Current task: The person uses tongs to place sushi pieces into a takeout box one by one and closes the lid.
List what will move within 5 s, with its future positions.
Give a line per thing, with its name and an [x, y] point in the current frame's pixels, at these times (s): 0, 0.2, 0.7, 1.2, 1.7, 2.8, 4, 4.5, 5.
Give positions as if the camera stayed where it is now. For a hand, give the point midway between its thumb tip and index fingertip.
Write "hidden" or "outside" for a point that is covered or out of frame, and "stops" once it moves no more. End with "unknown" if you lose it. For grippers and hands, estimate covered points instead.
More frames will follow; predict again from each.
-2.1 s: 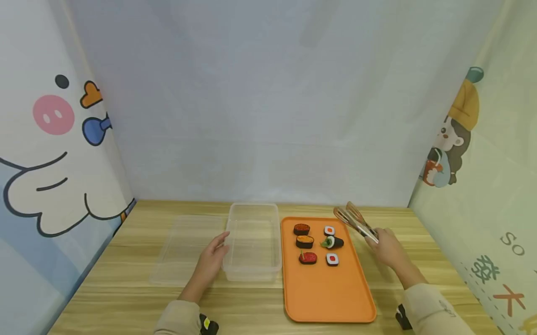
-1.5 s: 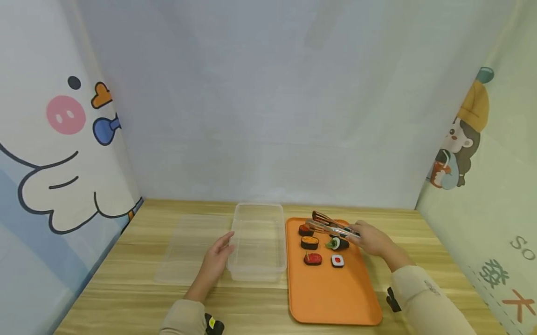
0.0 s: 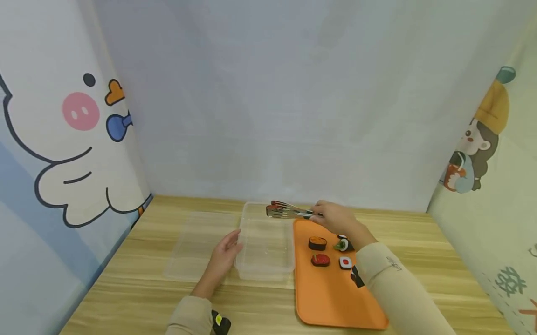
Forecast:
metal tongs: [297, 212] [286, 214] [280, 218] [299, 210] [345, 220] [367, 234] [308, 212] [306, 211] [314, 210]
dark red roe gunkan sushi: [275, 207] [266, 211] [259, 216] [259, 224] stops
maki roll with orange center: [343, 233] [343, 233] [343, 233] [343, 233] [343, 233] [345, 229] [288, 209] [279, 227] [279, 227]
right hand: [304, 212] [294, 214] [283, 216] [304, 212] [347, 220] [369, 234] [313, 212] [311, 213] [319, 212]

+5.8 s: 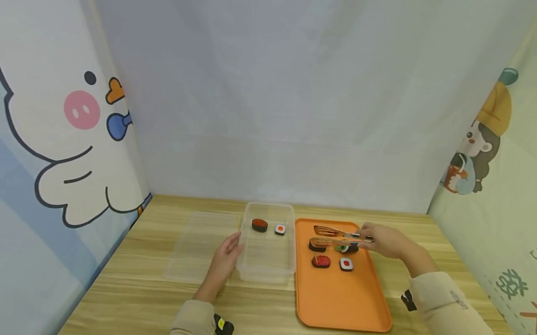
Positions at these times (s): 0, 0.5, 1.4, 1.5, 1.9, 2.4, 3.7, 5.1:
metal tongs: [346, 237] [343, 243] [315, 223] [306, 223] [286, 227] [282, 229] [347, 228] [370, 242]
orange roe gunkan sushi: [317, 245] [317, 245] [287, 225] [280, 226] [262, 230] [258, 237] [261, 240] [261, 240]
right hand: [348, 238] [347, 241] [320, 222] [313, 222] [294, 223] [289, 227] [351, 229] [372, 241]

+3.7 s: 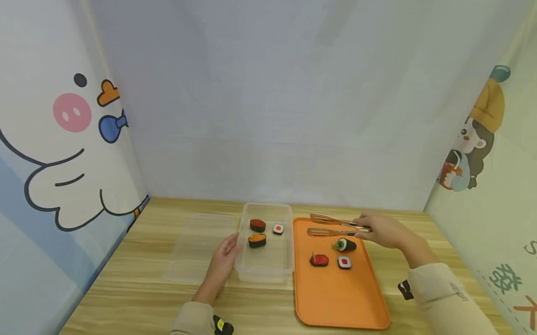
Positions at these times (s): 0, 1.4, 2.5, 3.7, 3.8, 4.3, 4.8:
metal tongs: [342, 227] [365, 240] [305, 221] [299, 221] [300, 221] [326, 223] [348, 241]
cone hand roll sushi: [345, 245] [341, 240] [281, 222] [276, 238] stops
right hand: [346, 227] [367, 239] [313, 219] [305, 221] [306, 220] [331, 222] [351, 240]

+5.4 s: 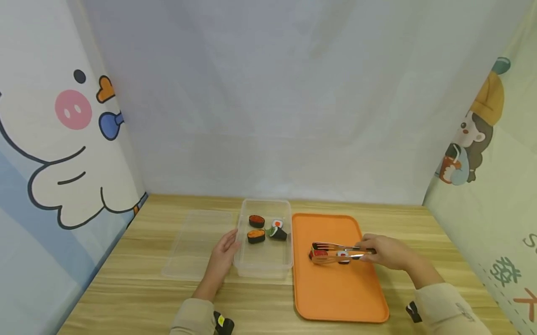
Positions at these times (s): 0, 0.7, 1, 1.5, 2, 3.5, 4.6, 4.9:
metal tongs: [345, 252] [341, 240] [326, 234] [290, 236] [279, 239] [360, 242] [364, 249] [350, 238]
bright red garnished gunkan sushi: [318, 254] [313, 242] [297, 236] [265, 239] [278, 253] stops
maki roll with red center: [343, 257] [343, 257] [343, 257] [343, 257] [343, 257] [343, 257] [335, 248] [320, 237]
right hand: [349, 249] [346, 239] [331, 233] [299, 234] [287, 235] [364, 242] [366, 248] [354, 237]

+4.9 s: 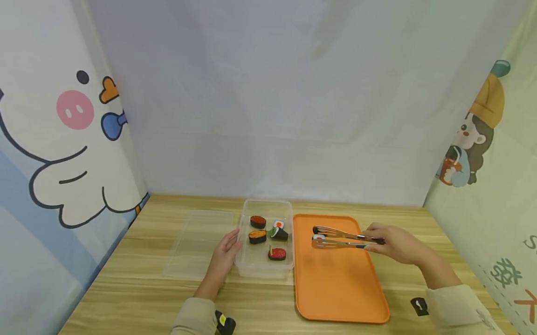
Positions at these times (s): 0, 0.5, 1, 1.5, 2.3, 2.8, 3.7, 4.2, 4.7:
metal tongs: [349, 239] [304, 232] [280, 239] [278, 242] [317, 227] [354, 222] [391, 246] [391, 247] [400, 255]
maki roll with red center: [319, 238] [278, 234] [257, 242] [254, 249] [249, 259] stops
right hand: [353, 239] [313, 234] [290, 238] [288, 240] [323, 230] [352, 227] [383, 244] [383, 245] unknown

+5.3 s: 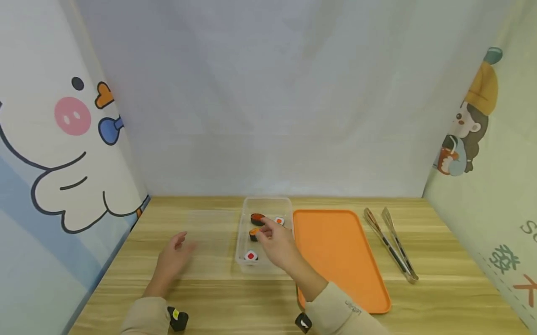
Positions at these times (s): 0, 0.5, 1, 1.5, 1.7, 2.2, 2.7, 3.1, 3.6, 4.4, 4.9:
clear plastic lid: [202, 244] [202, 244] [203, 244] [200, 245] [195, 244] [203, 227] [244, 221] [267, 224] [272, 232] [276, 206] [278, 208]
left hand: [193, 232] [182, 244] [181, 247] [172, 250] [167, 249] [178, 236] [216, 227] [238, 234] [241, 220] [244, 205] [246, 206]
right hand: [255, 222] [215, 253] [214, 261] [213, 257] [210, 255] [226, 237] [266, 216] [290, 207] [294, 208] [301, 199] [304, 200]

